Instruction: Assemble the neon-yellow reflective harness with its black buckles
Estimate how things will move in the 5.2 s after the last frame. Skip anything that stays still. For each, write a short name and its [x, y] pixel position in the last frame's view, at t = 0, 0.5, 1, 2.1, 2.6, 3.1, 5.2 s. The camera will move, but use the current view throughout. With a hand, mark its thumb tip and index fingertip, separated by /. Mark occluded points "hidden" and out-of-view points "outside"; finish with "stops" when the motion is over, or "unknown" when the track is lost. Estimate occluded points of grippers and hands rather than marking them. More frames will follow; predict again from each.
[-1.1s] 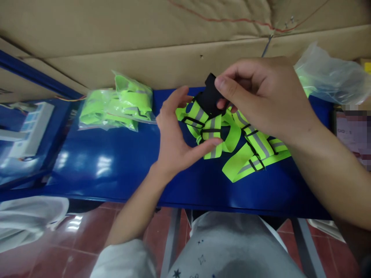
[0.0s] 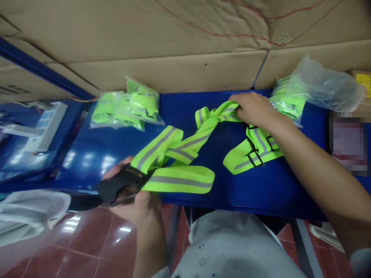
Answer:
neon-yellow reflective harness with black buckles: [203, 137] [213, 126] [206, 133] [215, 130] [201, 133] [191, 133] [183, 79]
left hand: [149, 190]/[120, 163] [178, 173]/[165, 160] [179, 176]/[168, 166] [204, 194]/[193, 189] [169, 184]/[169, 187] [124, 166]/[102, 171] outside
right hand: [236, 108]/[229, 105] [245, 102]/[241, 90] [207, 133]/[200, 123] [213, 153]/[205, 139] [231, 126]/[224, 117] [238, 125]/[235, 112] [216, 103]/[206, 88]

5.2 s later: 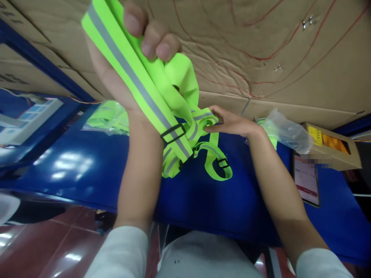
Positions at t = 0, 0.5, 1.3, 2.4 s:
neon-yellow reflective harness with black buckles: [183, 112] [202, 126] [199, 123] [198, 120]
left hand: [96, 18]/[134, 40] [161, 78]/[182, 93] [199, 86]/[194, 93] [185, 82]/[185, 82]
right hand: [207, 130]/[200, 118] [247, 96]/[248, 84] [233, 108]/[238, 91] [227, 102]/[232, 95]

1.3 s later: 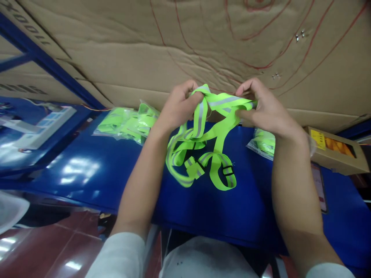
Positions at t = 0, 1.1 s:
left hand: [201, 93]/[196, 99] [188, 90]/[188, 91]
right hand: [233, 113]/[238, 97] [227, 107]/[232, 101]

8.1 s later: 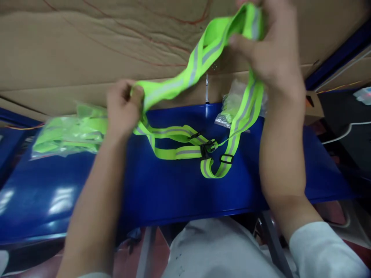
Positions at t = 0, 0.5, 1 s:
left hand: [140, 85]/[139, 90] [184, 132]/[193, 127] [204, 151]/[202, 138]
right hand: [225, 51]/[222, 19] [195, 84]/[186, 66] [193, 91]/[183, 68]

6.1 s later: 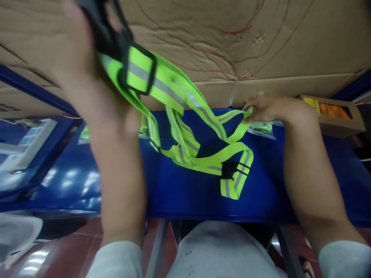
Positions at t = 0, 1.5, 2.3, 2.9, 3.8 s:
neon-yellow reflective harness with black buckles: [185, 131] [212, 136] [192, 133] [209, 134] [198, 130]
left hand: [72, 19]/[122, 16] [188, 54]/[198, 75] [80, 55]/[102, 77] [164, 39]/[183, 58] [134, 48]/[148, 61]
right hand: [241, 122]/[239, 110] [215, 78]/[219, 88] [246, 128]/[254, 124] [198, 93]/[204, 86] [233, 121]/[224, 124]

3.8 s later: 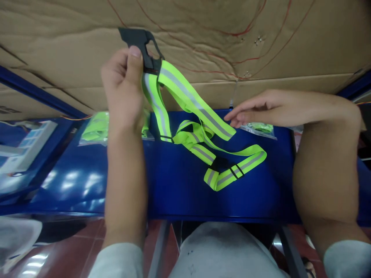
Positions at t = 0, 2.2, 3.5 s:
neon-yellow reflective harness with black buckles: [200, 131] [212, 136] [222, 134]
left hand: [138, 51]/[152, 63] [181, 55]/[181, 82] [175, 94]/[178, 91]
right hand: [235, 121]/[227, 125] [234, 73]/[222, 68] [224, 83]/[226, 86]

